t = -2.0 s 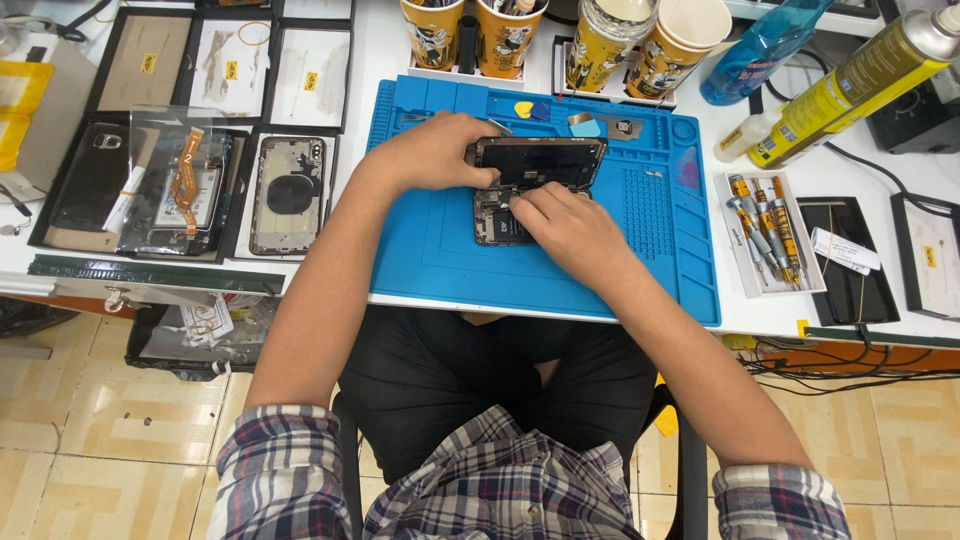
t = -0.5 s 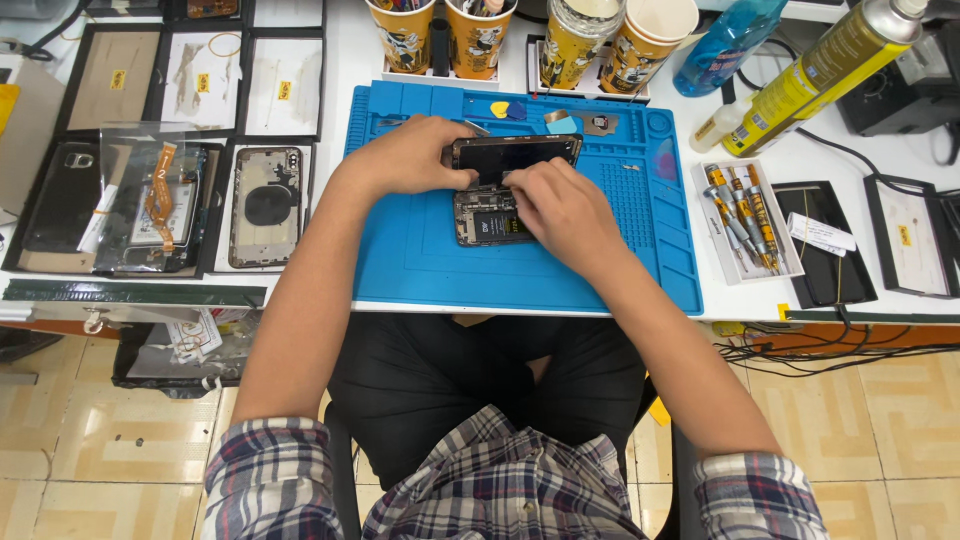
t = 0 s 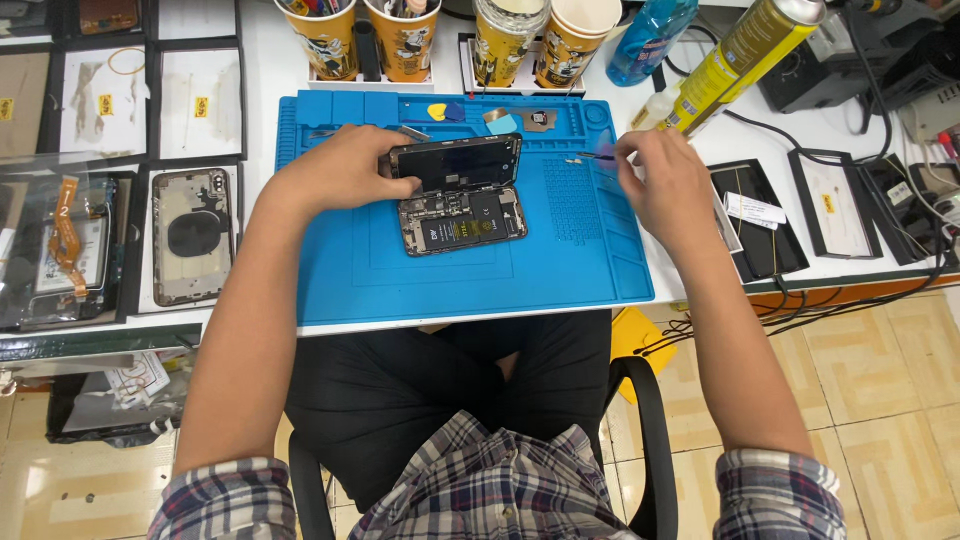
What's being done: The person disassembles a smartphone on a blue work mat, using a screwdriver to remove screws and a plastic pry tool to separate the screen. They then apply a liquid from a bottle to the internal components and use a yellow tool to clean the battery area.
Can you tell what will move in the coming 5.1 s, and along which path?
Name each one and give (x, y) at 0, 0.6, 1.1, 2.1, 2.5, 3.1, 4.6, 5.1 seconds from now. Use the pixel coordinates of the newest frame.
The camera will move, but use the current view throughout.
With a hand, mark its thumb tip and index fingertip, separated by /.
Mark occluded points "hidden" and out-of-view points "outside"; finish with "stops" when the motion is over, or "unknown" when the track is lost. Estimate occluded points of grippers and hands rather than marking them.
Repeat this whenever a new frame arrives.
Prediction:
thin metal connector bracket: (597, 156) (567, 173) stops
left hand: (416, 185)/(423, 165) (417, 184)/(423, 165) (414, 183)/(423, 166) (414, 187)/(418, 178) (413, 186)/(414, 181) (411, 189)/(406, 184) (417, 171)/(416, 167) (408, 135)/(411, 149)
right hand: (625, 159)/(620, 148) (597, 166)/(594, 161) (489, 217)/(482, 212) (486, 215)/(472, 203) (488, 217)/(476, 218) (461, 206)/(452, 202) (531, 124)/(534, 106) (506, 151)/(493, 140)

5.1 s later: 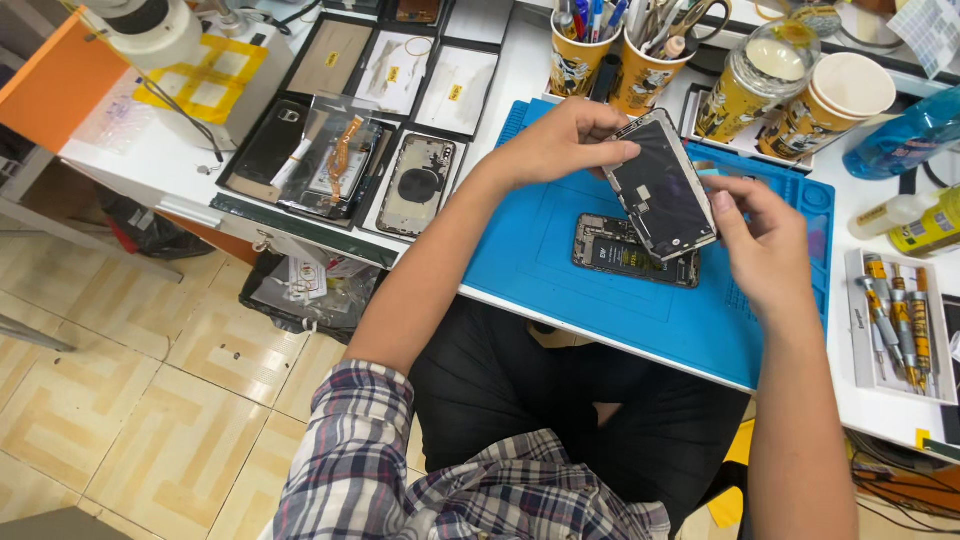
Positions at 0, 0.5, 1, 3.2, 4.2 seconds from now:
black phone screen assembly: (658, 185) (625, 192) (530, 148) (552, 121) (552, 121)
left hand: (638, 151)/(632, 165) (675, 210)/(619, 180) (595, 184)/(511, 140) unknown
right hand: (718, 195)/(705, 182) (665, 226)/(657, 214) (684, 218)/(668, 194) (640, 278)/(635, 220) (679, 202)/(767, 135)

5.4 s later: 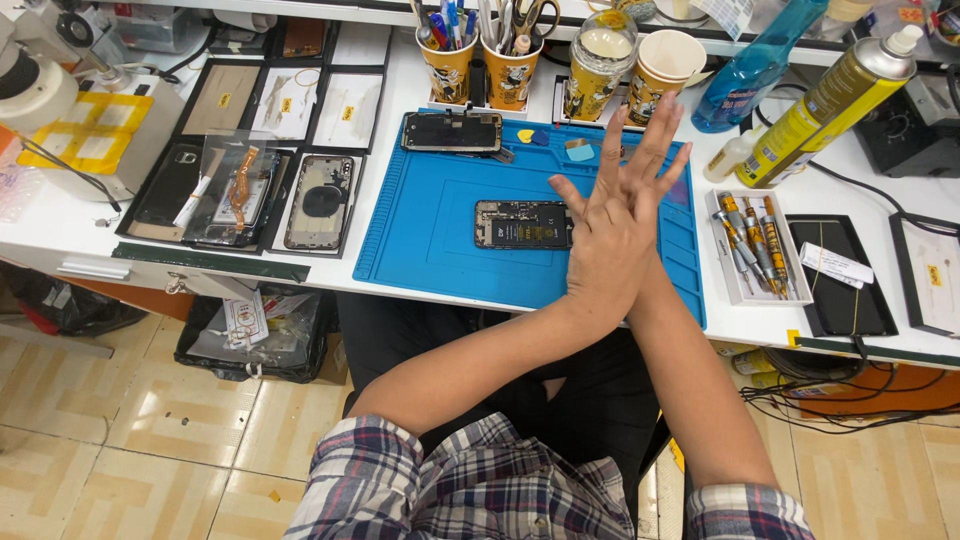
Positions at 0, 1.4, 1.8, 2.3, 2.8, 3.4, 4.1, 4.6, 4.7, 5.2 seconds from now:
opened smartphone body with battery: (525, 225) (538, 151) (534, 163) (533, 153) (537, 156) (550, 141) (543, 135) (541, 138) (540, 141) (539, 147)
left hand: (626, 189)/(628, 194) (536, 149)/(531, 98) (531, 155)/(531, 125) (535, 161)/(536, 139) (536, 151)/(537, 124) (547, 147)/(527, 124) (539, 140)/(516, 119) (537, 130)/(526, 105) (535, 127)/(527, 100) (532, 129)/(524, 90)
right hand: (547, 177)/(614, 109) (531, 149)/(544, 129) (552, 155)/(543, 138) (553, 149)/(552, 125) (569, 131)/(586, 111) (557, 140)/(562, 136) (558, 141)/(555, 126) (587, 124)/(580, 113) (580, 130)/(564, 134) (575, 132)/(559, 139)

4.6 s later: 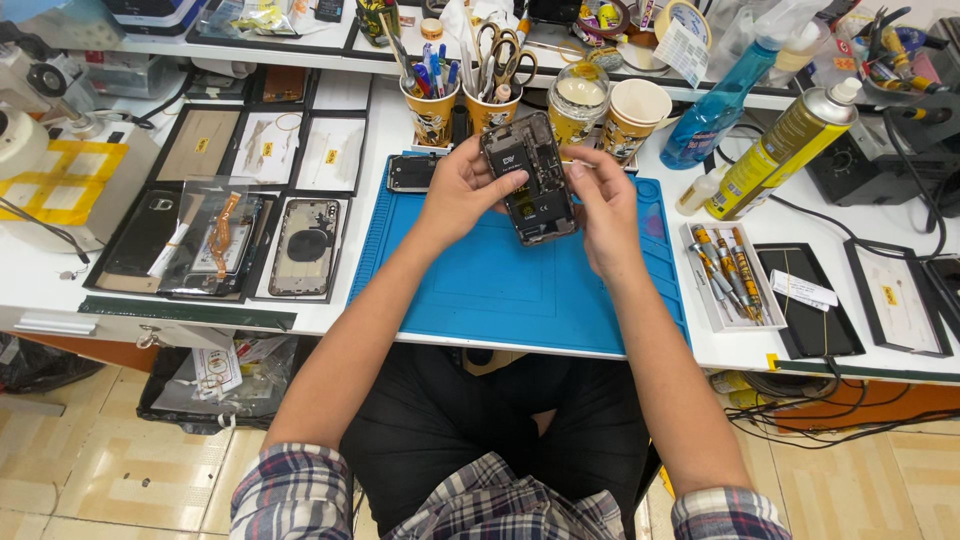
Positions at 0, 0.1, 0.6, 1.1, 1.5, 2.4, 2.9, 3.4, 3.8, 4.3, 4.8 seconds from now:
opened smartphone body with battery: (528, 179) (527, 181) (525, 187) (524, 187) (524, 191) (525, 192) (521, 197) (534, 198) (537, 208) stops
small translucent dropper bottle: (699, 191) (699, 191) (699, 191) (699, 191) (699, 191) (699, 191) (699, 191) (706, 186) (710, 184) (687, 139) (643, 160)
left hand: (527, 173)/(514, 149) (525, 170)/(514, 144) (521, 172)/(510, 134) (522, 175)/(515, 140) (521, 180)/(515, 145) (522, 186)/(510, 150) (516, 191)/(503, 158) (527, 205)/(516, 163) (535, 214)/(527, 170) (546, 223)/(528, 172) (545, 217)/(520, 168)
right hand: (573, 166)/(565, 156) (566, 171)/(550, 175) (561, 173)/(546, 180) (559, 176)/(545, 182) (563, 173)/(551, 161) (554, 177)/(546, 170) (546, 183)/(541, 176) (690, 153)/(703, 150) (687, 182)/(733, 182) (673, 142)/(704, 139) (633, 161)/(650, 132)

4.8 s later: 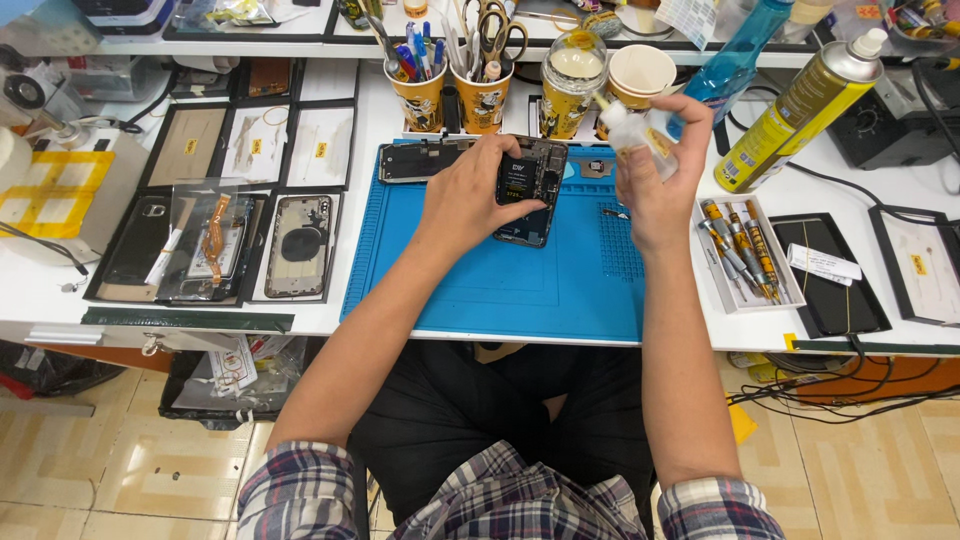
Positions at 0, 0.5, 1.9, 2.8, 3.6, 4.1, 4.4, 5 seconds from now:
opened smartphone body with battery: (528, 192) (528, 192) (527, 193) (530, 192) (539, 228) (509, 249) (500, 268) (499, 266)
small translucent dropper bottle: (639, 141) (605, 163) (617, 162) (594, 164) (585, 179) (537, 197) (550, 191) (580, 307)
left hand: (542, 203)/(512, 153) (533, 203)/(515, 153) (534, 203)/(516, 155) (534, 201)/(514, 154) (503, 259)/(497, 152) (491, 285)/(474, 182) (481, 300)/(455, 226) (483, 303)/(451, 226)
right hand: (630, 141)/(649, 107) (580, 163)/(599, 141) (599, 154)/(614, 138) (557, 179)/(581, 153) (547, 205)/(567, 170) (506, 225)/(516, 186) (520, 212)/(524, 177) (562, 320)/(552, 286)

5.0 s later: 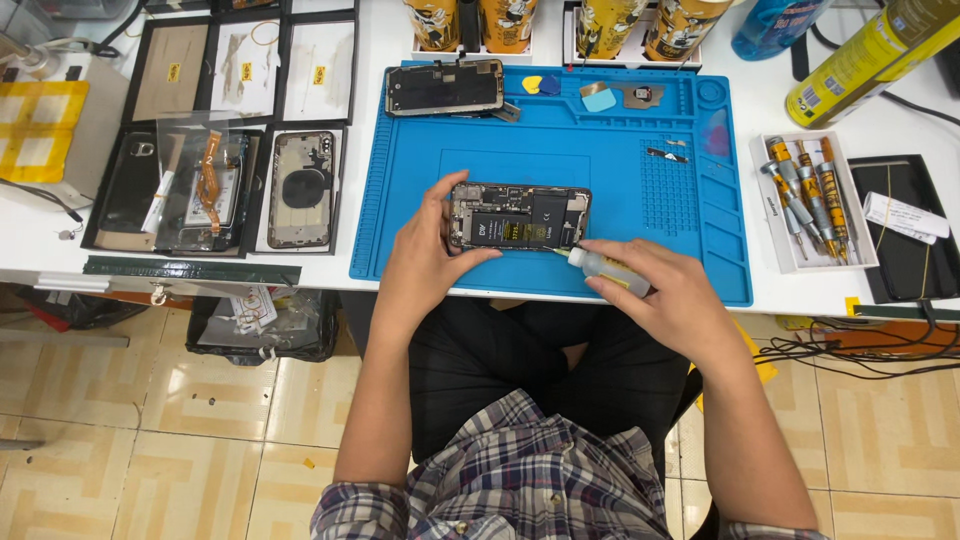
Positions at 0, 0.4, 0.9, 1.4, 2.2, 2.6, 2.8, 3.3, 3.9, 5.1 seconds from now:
opened smartphone body with battery: (519, 219) (518, 218) (517, 216) (520, 219) (518, 225) (520, 230) (519, 232) (524, 237) (523, 238) (538, 256)
small translucent dropper bottle: (612, 272) (606, 269) (603, 266) (573, 264) (566, 259) (561, 235) (555, 231) (619, 262) (624, 265) (784, 96)
left hand: (500, 260)/(464, 172) (499, 257)/(461, 172) (495, 257)/(458, 178) (497, 263)/(462, 181) (500, 263)/(466, 191) (507, 266)/(474, 204) (503, 268)/(472, 205) (502, 277)/(476, 205) (500, 278)/(478, 202) (506, 290)/(497, 226)
right hand: (589, 282)/(580, 244) (586, 279)/(577, 242) (585, 275)/(574, 238) (559, 279)/(546, 244) (556, 270)/(545, 242) (546, 252)/(556, 236) (538, 247)/(549, 233) (600, 277)/(586, 259) (606, 279)/(590, 257) (761, 110)/(798, 87)

